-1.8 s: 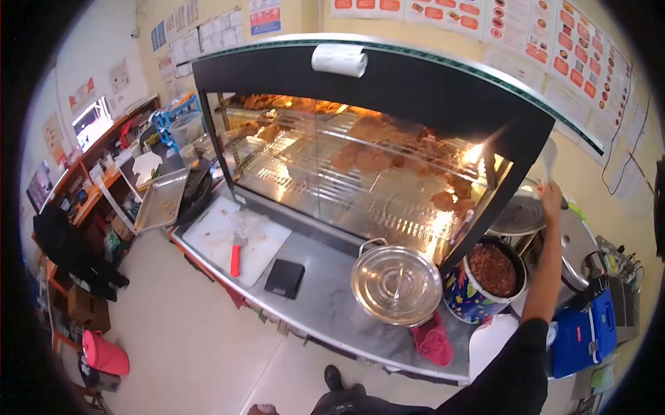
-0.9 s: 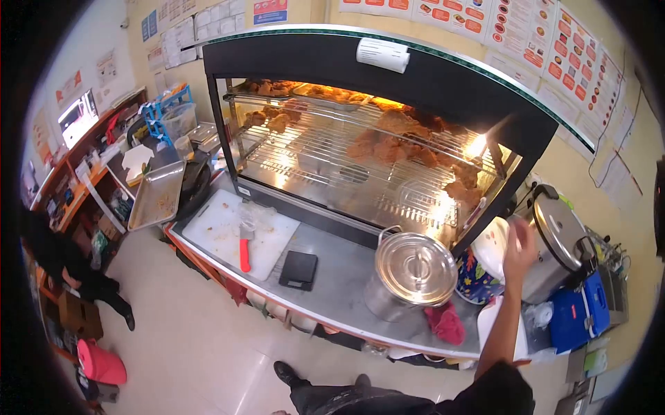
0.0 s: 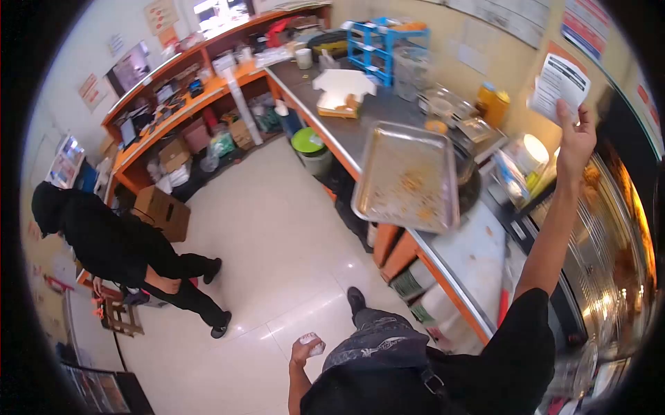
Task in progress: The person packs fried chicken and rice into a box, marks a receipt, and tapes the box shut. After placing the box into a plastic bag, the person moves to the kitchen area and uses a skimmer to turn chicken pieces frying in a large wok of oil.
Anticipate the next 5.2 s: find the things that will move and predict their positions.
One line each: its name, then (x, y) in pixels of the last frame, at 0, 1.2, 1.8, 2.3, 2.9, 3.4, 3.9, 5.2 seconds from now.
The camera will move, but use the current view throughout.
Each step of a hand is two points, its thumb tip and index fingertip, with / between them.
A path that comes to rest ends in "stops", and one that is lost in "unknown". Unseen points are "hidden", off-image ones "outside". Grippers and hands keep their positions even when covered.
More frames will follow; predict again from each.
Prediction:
white paper receipt: (559, 87) (341, 119) (341, 94) (339, 81) (343, 77) (342, 75) (338, 75) (334, 63)
paper-wrapped rice portion: (311, 343) (303, 111) (332, 93) (326, 88) (324, 102) (321, 103) (315, 109) (331, 76)
cardboard takeaway box with fried chicken: (342, 93) (342, 93) (361, 79) (366, 82) stops
left hand: (319, 341)/(317, 338) (310, 105)/(317, 102) (338, 90)/(338, 91) (335, 83)/(340, 84) (333, 99)/(338, 101) (333, 99)/(340, 104) (328, 108)/(324, 114) (338, 70)/(342, 75)
right hand: (565, 102)/(571, 95) (350, 130)/(354, 133) (351, 109)/(354, 114) (343, 103)/(354, 103) (349, 103)/(358, 105) (356, 107)/(361, 106) (352, 105)/(358, 104) (341, 106)/(350, 99)

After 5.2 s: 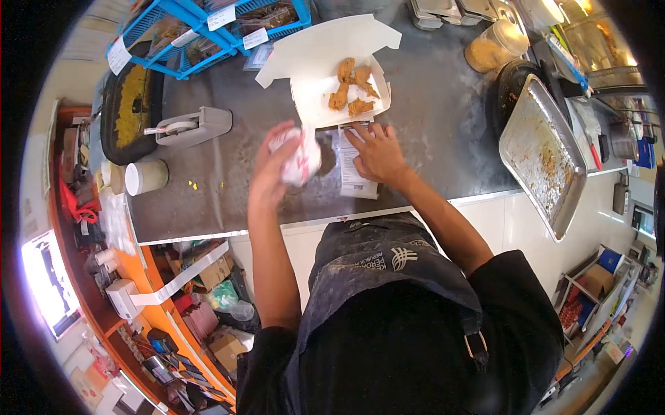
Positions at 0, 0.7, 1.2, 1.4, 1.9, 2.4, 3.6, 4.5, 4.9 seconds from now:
white paper receipt: (355, 164) (357, 146) stops
paper-wrapped rice portion: (297, 157) (327, 90) (323, 93) (326, 94) (328, 91) (328, 84) (327, 86) stops
left hand: (294, 133)/(295, 125) (336, 99)/(313, 74) (326, 103)/(311, 78) (326, 109)/(321, 77) (328, 110)/(322, 71) (336, 89)/(317, 76) (327, 80)/(308, 79) (326, 138)/(316, 124) (321, 127)/(320, 121)
right hand: (360, 158)/(350, 132) (367, 149)/(361, 126) (371, 144)/(369, 134) (375, 143)/(368, 131) (372, 139)/(364, 125) (376, 113)/(384, 102) (377, 103)/(387, 86) (364, 139)/(362, 116) (362, 135)/(364, 114)

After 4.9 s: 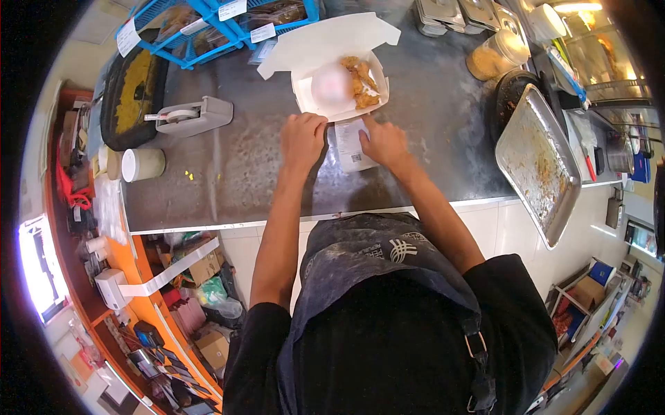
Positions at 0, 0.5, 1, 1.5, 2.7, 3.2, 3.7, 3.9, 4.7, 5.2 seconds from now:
orange sauce packet: hidden hidden hidden hidden hidden hidden (198, 16) (192, 17) (335, 107) (334, 110)
left hand: (323, 124)/(322, 118) (347, 171)/(341, 142) (326, 142)/(316, 119) (317, 125)/(316, 121) (218, 189)/(193, 188) (213, 189)/(195, 190) (213, 190)/(196, 190) (212, 190)/(195, 190) (216, 192)/(204, 188) (270, 161)/(270, 160)
right hand: (362, 135)/(365, 114) (361, 133)/(360, 116) (362, 138)/(353, 125) (355, 139)/(354, 128) (165, 63)/(161, 54) (166, 25)/(174, 13) (169, 18)/(171, 19) (165, 19)/(166, 23) (344, 93)/(344, 83) (396, 134)/(396, 130)

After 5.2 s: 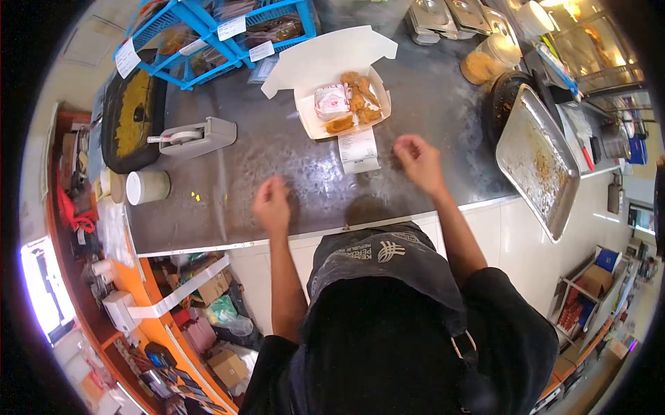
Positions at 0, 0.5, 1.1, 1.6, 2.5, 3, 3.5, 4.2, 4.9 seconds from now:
white marker pen with black tip: (158, 139) (158, 139) (158, 139) (158, 139) (300, 142) (404, 158) (386, 142) (386, 144) (390, 147)
left hand: (278, 179)/(278, 178) (348, 161)/(325, 149) (319, 142)/(311, 134) (354, 172)/(342, 148) (347, 169)/(335, 147) (356, 170)/(342, 150) (359, 175)/(343, 152) (359, 176)/(340, 142) (359, 176)/(339, 142)
right hand: (400, 145)/(400, 141) (370, 148)/(367, 136) (369, 148)/(365, 138) (335, 150)/(334, 139) (158, 97)/(161, 88) (396, 151)/(391, 147) (373, 140)/(370, 135) (374, 140)/(370, 138) (379, 143)/(375, 140)

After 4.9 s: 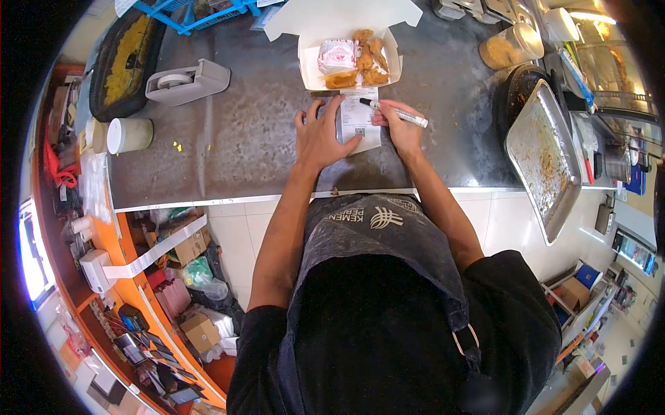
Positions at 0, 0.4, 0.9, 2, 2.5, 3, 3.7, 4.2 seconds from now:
white marker pen with black tip: (395, 112) (394, 112) (403, 112) (211, 14) (184, 28) (147, 77) (145, 83) (145, 83)
left hand: (357, 138)/(341, 97) (357, 137)/(340, 97) (357, 139)/(340, 98) (351, 133)/(343, 104) (348, 130)/(331, 97) (337, 131)/(321, 103) (304, 21)/(305, 9) outside/(305, 2)
right hand: (384, 105)/(380, 102) (383, 104)/(378, 102) (393, 103)/(388, 103) (194, 24)/(197, 17) (169, 41)/(174, 40) (143, 93)/(150, 73) (400, 15)/(399, 5) outside

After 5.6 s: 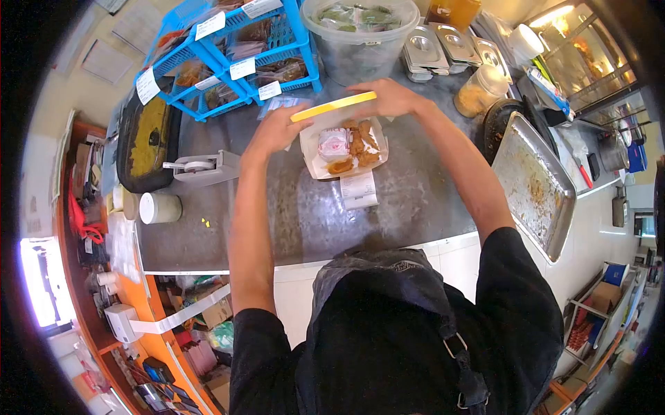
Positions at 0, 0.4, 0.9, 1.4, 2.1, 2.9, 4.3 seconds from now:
left hand: (303, 120)/(304, 110) (305, 151)/(303, 139) (309, 151)/(309, 146) (313, 150)/(317, 142) (323, 162)/(298, 146) (322, 161)/(301, 150) (321, 144)/(310, 142)
right hand: (360, 104)/(356, 97) (391, 133)/(382, 118) (380, 128)/(376, 112) (364, 153)/(379, 124) (367, 159)/(351, 142) (369, 161)/(352, 153) (356, 168)/(343, 141)

